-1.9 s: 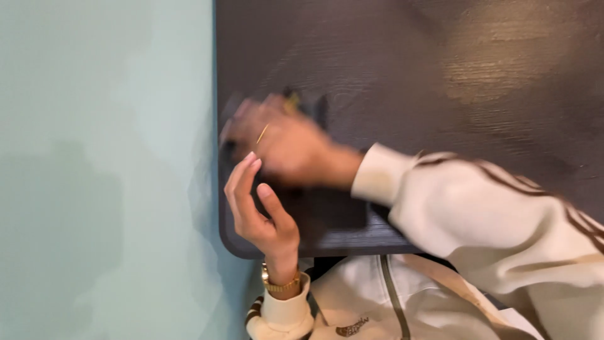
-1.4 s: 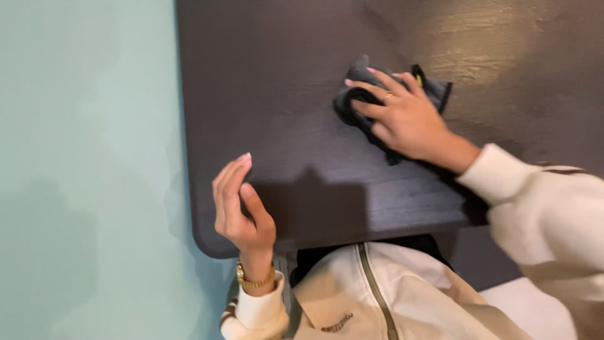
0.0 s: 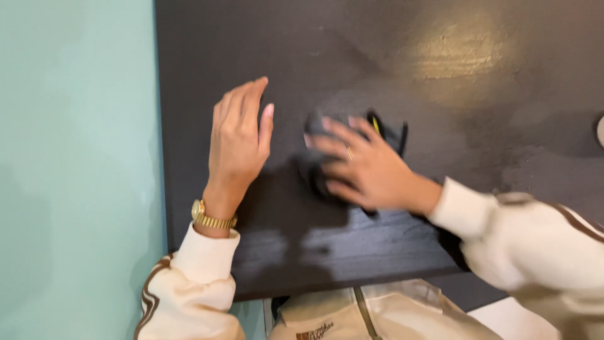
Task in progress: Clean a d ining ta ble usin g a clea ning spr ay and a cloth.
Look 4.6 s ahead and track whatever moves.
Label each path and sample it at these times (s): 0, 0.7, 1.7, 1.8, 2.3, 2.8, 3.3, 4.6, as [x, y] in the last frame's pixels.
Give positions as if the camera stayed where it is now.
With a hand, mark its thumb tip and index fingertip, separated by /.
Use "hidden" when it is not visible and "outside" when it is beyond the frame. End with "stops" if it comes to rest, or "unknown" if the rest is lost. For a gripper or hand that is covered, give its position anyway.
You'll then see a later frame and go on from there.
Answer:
gray and yellow cloth with black trim: [351, 159] [369, 168] [371, 69] [340, 76] [364, 32] [376, 45] [296, 51] outside
left hand: [271, 105]/[265, 79] [265, 102]/[263, 80] [283, 116]/[269, 77] [282, 118]/[270, 79] [276, 113]/[261, 79] [269, 118]/[249, 82] [274, 115]/[246, 75] [259, 80]/[239, 55]
right hand: [329, 184]/[329, 169] [355, 204]/[359, 190] [341, 91]/[338, 68] [310, 102]/[307, 79] [332, 49]/[331, 26] [356, 65]/[346, 52] [277, 69]/[267, 51] outside

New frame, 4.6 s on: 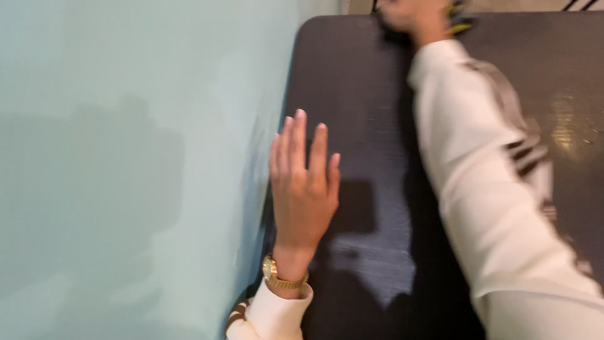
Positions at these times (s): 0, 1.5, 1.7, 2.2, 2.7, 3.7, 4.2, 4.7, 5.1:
gray and yellow cloth with black trim: [420, 19] [434, 145] [351, 229] [351, 292] [508, 330] outside [513, 333] outside [586, 291]
left hand: [338, 156]/[324, 127] [310, 136]/[283, 104] [309, 131]/[284, 99] [337, 126]/[323, 86] [383, 140]/[388, 98] [433, 243]/[460, 210] [430, 251]/[458, 216] [433, 252]/[457, 216] [440, 256]/[462, 219]
right hand: [348, 14]/[362, 12] [400, 139]/[415, 121] [318, 232]/[322, 209] [336, 317]/[337, 296] outside [525, 329]/[539, 304] outside outside [578, 293]/[575, 289]

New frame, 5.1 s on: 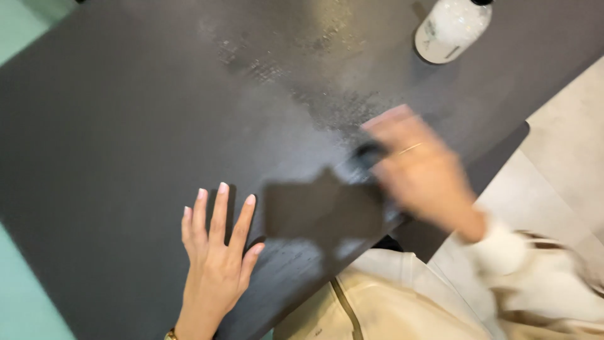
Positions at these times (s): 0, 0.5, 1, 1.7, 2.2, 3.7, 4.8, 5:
gray and yellow cloth with black trim: [382, 165] [342, 167] [320, 170] [356, 166] [350, 191] [283, 120] [251, 51] [229, 129]
left hand: [262, 244]/[252, 202] [265, 242]/[254, 201] [259, 235]/[250, 197] [249, 227]/[236, 194] [244, 224]/[229, 192] [238, 222]/[214, 189] [220, 221]/[204, 196] [217, 221]/[202, 195]
right hand: [378, 173]/[377, 169] [344, 166]/[339, 159] [324, 160]/[307, 143] [353, 166]/[338, 156] [348, 197]/[323, 188] [276, 111]/[262, 113] [244, 59]/[227, 54] [228, 121]/[211, 125]

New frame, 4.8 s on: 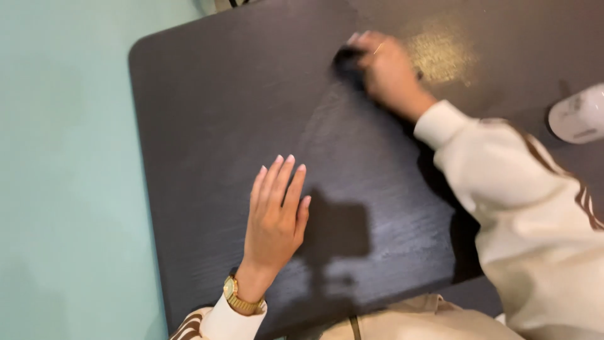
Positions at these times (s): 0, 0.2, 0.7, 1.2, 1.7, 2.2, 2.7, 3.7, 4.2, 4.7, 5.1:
gray and yellow cloth with black trim: [366, 70] [323, 127] [323, 70] [325, 191] [379, 249] [364, 268] [394, 193] [374, 88] [365, 107] [455, 146] [423, 201]
left hand: [305, 195]/[302, 168] [303, 193]/[301, 167] [300, 190]/[298, 163] [282, 189]/[276, 161] [285, 187]/[279, 163] [279, 183]/[272, 159] [293, 187]/[289, 162] [310, 188]/[305, 162] [310, 188]/[304, 162] [316, 195]/[304, 168] [313, 195]/[301, 168]
right hand: [358, 75]/[345, 67] [325, 120]/[310, 118] [325, 73]/[304, 72] [320, 179]/[298, 176] [385, 246]/[377, 252] [362, 265]/[358, 271] [401, 190]/[381, 180] [371, 87]/[360, 80] [358, 103]/[348, 85] [500, 117]/[475, 118] [425, 241]/[404, 221]

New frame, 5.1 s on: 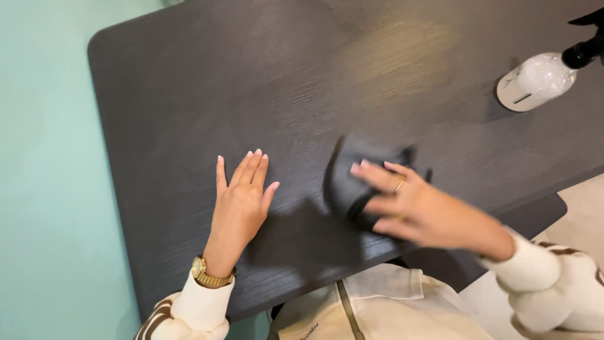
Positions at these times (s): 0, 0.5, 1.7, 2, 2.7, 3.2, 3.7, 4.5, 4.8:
gray and yellow cloth with black trim: [376, 181] [382, 145] [319, 122] [354, 142] [326, 157] [344, 97] [328, 63] [221, 60] [272, 112]
left hand: [279, 185]/[267, 161] [279, 187]/[267, 160] [240, 169]/[239, 157] [241, 165]/[236, 155] [241, 161]/[234, 149] [243, 172]/[240, 159] [245, 178]/[240, 162] [225, 176]/[225, 172] [172, 171]/[178, 180]
right hand: [379, 218]/[361, 202] [368, 177]/[351, 138] [295, 147]/[277, 114] [333, 178]/[320, 151] [318, 196]/[289, 173] [326, 124]/[305, 100] [308, 81]/[286, 56] [207, 81]/[179, 56] [256, 140]/[226, 121]

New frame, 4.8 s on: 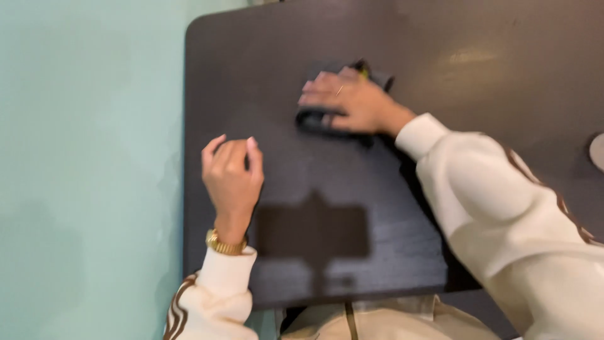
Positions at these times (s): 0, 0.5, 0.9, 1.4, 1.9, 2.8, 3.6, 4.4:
gray and yellow cloth with black trim: [343, 104] [378, 229] [487, 119] [428, 98] [420, 54] [494, 37] [465, 2] [451, 6]
left hand: [251, 143]/[253, 152] [283, 144]/[283, 135] [327, 136]/[333, 88] [327, 132]/[341, 73] [332, 129]/[346, 71] [336, 130]/[348, 73] [343, 127]/[352, 69] [300, 123]/[298, 70]
right hand: [323, 128]/[299, 107] [363, 260]/[333, 236] [456, 134]/[452, 99] [400, 105]/[396, 72] [394, 65]/[394, 32] [461, 42]/[459, 12] [438, 3]/outside outside/[400, 4]

